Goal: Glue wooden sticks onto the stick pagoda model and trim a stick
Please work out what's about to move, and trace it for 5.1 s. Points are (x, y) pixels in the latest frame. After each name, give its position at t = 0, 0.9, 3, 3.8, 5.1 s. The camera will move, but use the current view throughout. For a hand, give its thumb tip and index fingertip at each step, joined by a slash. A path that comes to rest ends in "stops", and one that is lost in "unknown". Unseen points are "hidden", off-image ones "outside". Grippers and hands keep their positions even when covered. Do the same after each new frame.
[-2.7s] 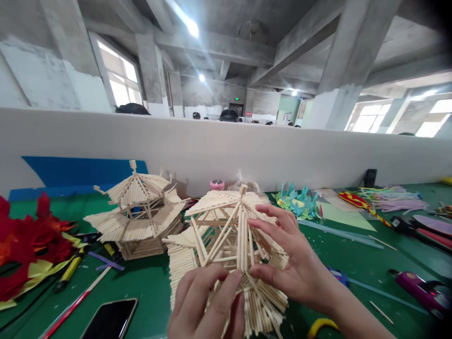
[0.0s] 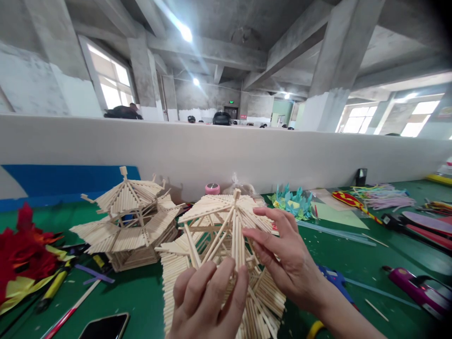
short wooden stick: (241, 244) (242, 241) (241, 243) (243, 254) (243, 254)
left hand: (232, 286)/(243, 275) (232, 281)/(239, 271) (235, 283)/(243, 271) outside outside
right hand: (260, 244)/(243, 234) (262, 244)/(246, 233) (258, 243)/(242, 236) (334, 287)/(335, 278) outside

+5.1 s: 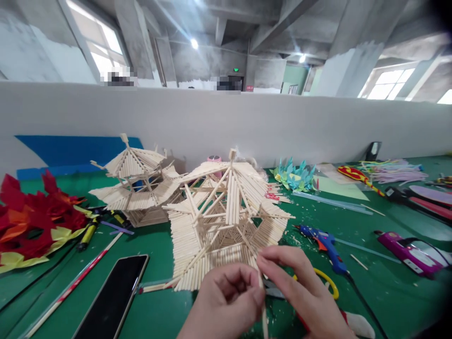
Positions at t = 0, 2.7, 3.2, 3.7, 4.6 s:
short wooden stick: (263, 303) (239, 216) stops
right hand: (269, 327)/(260, 265) (245, 238)/(240, 205) stops

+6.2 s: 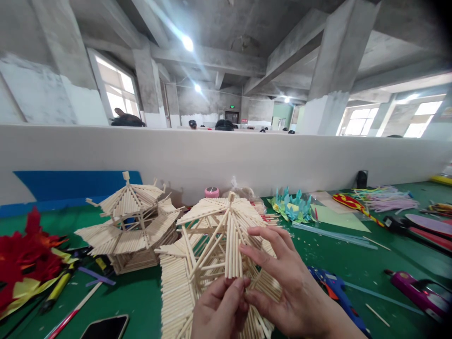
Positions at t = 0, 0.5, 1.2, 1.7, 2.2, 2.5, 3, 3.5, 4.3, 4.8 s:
short wooden stick: (240, 263) (240, 263) (240, 262) (258, 328) outside outside outside outside outside outside
right hand: (253, 292)/(243, 254) (253, 294)/(242, 253) (258, 293)/(248, 245) (335, 311)/(329, 293) outside outside outside outside outside outside

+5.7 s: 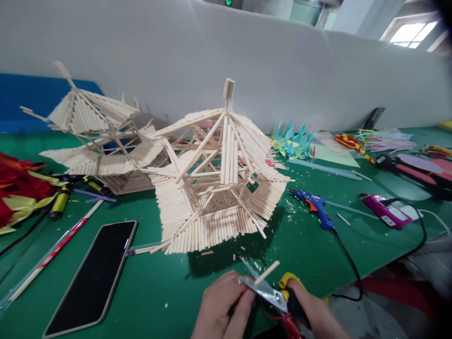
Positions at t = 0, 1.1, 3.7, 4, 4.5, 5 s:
red and yellow scissors: (281, 300) hidden (292, 263) (298, 239) stops
short wooden stick: (264, 275) (264, 269) hidden (256, 265) (247, 270) (249, 272)
left hand: (253, 290)/(263, 302) (259, 283)/(265, 299) unknown

